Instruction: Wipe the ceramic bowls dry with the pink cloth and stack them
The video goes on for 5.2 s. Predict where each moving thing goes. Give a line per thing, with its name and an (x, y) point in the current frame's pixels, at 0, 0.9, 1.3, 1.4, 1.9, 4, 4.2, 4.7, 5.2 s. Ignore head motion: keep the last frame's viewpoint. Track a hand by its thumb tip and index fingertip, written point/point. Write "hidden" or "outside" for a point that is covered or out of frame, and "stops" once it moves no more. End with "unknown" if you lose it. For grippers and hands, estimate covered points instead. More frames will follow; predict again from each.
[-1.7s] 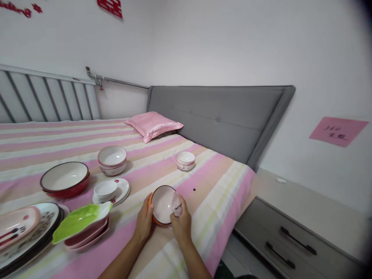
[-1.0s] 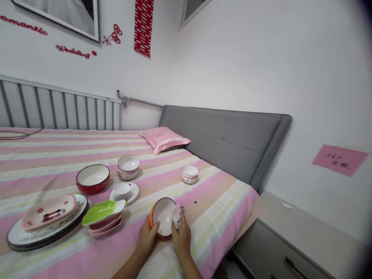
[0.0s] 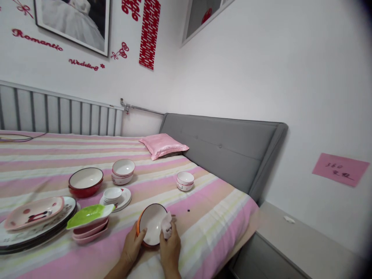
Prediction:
orange ceramic bowl with white interior: (152, 225) (153, 225) (153, 225) (154, 225) (154, 225) (178, 203) (181, 203) stops
pink cloth: (167, 226) (167, 225) (167, 227) (167, 226) (168, 226) (203, 210) (208, 208) (187, 205) (190, 207)
left hand: (145, 226)/(146, 217) (145, 226)/(146, 219) (146, 226)/(146, 218) (145, 226)/(147, 218) (146, 225)/(147, 217) (174, 199)/(173, 199) (177, 202)/(175, 196) (178, 199)/(174, 198) (178, 197)/(178, 196)
right hand: (165, 232)/(170, 220) (165, 232)/(170, 221) (165, 232)/(170, 222) (165, 232)/(169, 223) (165, 230)/(170, 222) (209, 206)/(209, 203) (211, 207)/(215, 201) (177, 215)/(176, 202) (181, 219)/(180, 211)

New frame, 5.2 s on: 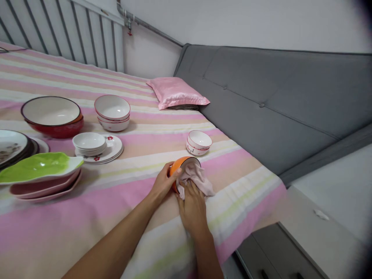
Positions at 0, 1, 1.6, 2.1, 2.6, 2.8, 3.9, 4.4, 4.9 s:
orange ceramic bowl with white interior: (185, 171) (186, 172) (189, 178) (184, 176) (188, 174) (189, 179) (188, 176) (187, 177) (187, 179)
pink cloth: (195, 179) (201, 180) (201, 189) (201, 182) (200, 185) (199, 189) (200, 187) (195, 189) (199, 184)
left hand: (181, 167)/(180, 163) (179, 166)/(185, 168) (180, 169)/(184, 171) (176, 163)/(182, 165) (177, 167)/(181, 173) (179, 168)/(179, 177) (176, 166)/(180, 176) unknown
right hand: (179, 194)/(180, 181) (179, 191)/(184, 178) (185, 184)/(180, 178) (176, 193)/(181, 179) (180, 185)/(181, 192) (183, 184)/(181, 187) (187, 196)/(182, 196) (175, 198)/(171, 189) (173, 204)/(183, 181)

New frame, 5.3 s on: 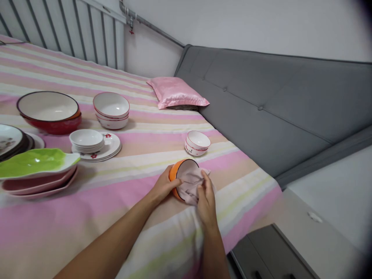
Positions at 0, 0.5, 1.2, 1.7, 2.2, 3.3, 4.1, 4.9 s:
orange ceramic bowl with white interior: (184, 180) (189, 183) (188, 190) (196, 192) (193, 189) (190, 189) (185, 187) (186, 188)
pink cloth: (192, 186) (201, 190) (198, 195) (202, 203) (197, 199) (201, 189) (191, 194) (195, 187)
left hand: (183, 180)/(181, 166) (188, 197)/(191, 169) (187, 205)/(195, 181) (187, 212)/(199, 176) (182, 205)/(193, 173) (184, 202)/(199, 176) (179, 187)/(188, 171) (188, 200)/(196, 176)
right hand: (201, 184)/(202, 171) (215, 187)/(222, 170) (202, 194)/(189, 174) (210, 194)/(202, 174) (204, 189)/(201, 175) (202, 197)/(200, 175) (197, 187)/(194, 179) (203, 196)/(190, 173)

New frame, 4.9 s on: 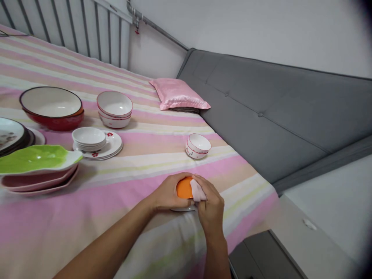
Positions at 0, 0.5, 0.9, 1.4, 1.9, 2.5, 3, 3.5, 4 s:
orange ceramic bowl with white interior: (188, 191) (186, 192) (183, 190) (179, 176) (186, 178) (188, 195) (186, 183) (176, 172) (177, 173)
pink cloth: (198, 191) (195, 198) (190, 196) (184, 195) (187, 198) (197, 200) (187, 197) (177, 197) (213, 204)
left hand: (190, 203)/(199, 179) (183, 195)/(191, 176) (178, 184)/(185, 171) (166, 173)/(170, 170) (178, 173)/(181, 163) (183, 191)/(193, 178) (174, 183)/(180, 169) (165, 169)/(170, 171) (167, 168)/(169, 165)
right hand: (205, 200)/(193, 176) (200, 193)/(195, 176) (196, 187)/(194, 178) (184, 186)/(181, 188) (194, 185)/(188, 185) (206, 192)/(204, 179) (196, 187)/(194, 181) (180, 187)/(177, 186) (226, 188)/(230, 189)

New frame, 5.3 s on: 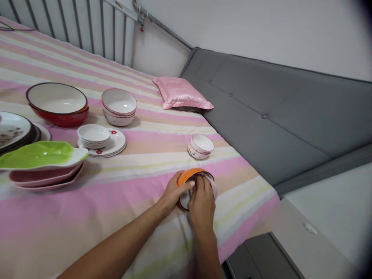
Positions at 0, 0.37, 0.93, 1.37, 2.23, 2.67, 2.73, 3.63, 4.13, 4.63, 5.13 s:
pink cloth: (212, 189) (193, 194) (183, 206) (180, 204) (185, 208) (181, 207) (181, 207) (185, 210) stops
left hand: (194, 181)/(193, 173) (194, 180)/(194, 173) (190, 177)/(190, 175) (181, 169)/(188, 173) (189, 174)/(191, 173) (190, 175)/(192, 174) (190, 175)/(192, 174) (188, 175)/(190, 177) (191, 177)/(192, 175) (189, 175)/(190, 175) (192, 177)/(192, 174)
right hand: (196, 185)/(195, 174) (196, 190)/(195, 178) (185, 192)/(177, 181) (183, 189)/(186, 172) (198, 182)/(184, 174) (186, 187)/(182, 181) (186, 186)/(185, 179) (190, 185)/(179, 177) (187, 186)/(186, 176) (189, 186)/(180, 175) (187, 189)/(186, 179)

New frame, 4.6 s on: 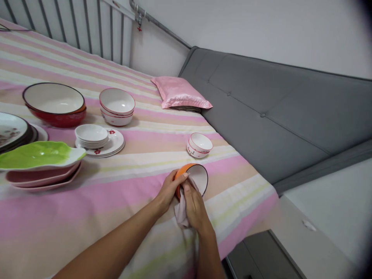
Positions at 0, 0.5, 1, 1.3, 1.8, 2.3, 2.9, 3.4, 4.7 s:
orange ceramic bowl with white interior: (191, 181) (193, 182) (192, 181) (192, 181) (192, 181) (192, 181) (192, 181) hidden (181, 172)
pink cloth: (182, 209) (184, 210) (185, 205) (191, 191) (195, 193) (192, 198) (184, 213) (190, 205) (200, 203)
right hand: (187, 185)/(178, 174) (185, 188)/(185, 178) (185, 187)/(185, 172) (187, 186)/(188, 170) (190, 185)/(198, 173) (187, 189)/(187, 181) (178, 194)/(174, 180) (191, 198)/(187, 177) (197, 181)/(194, 191)

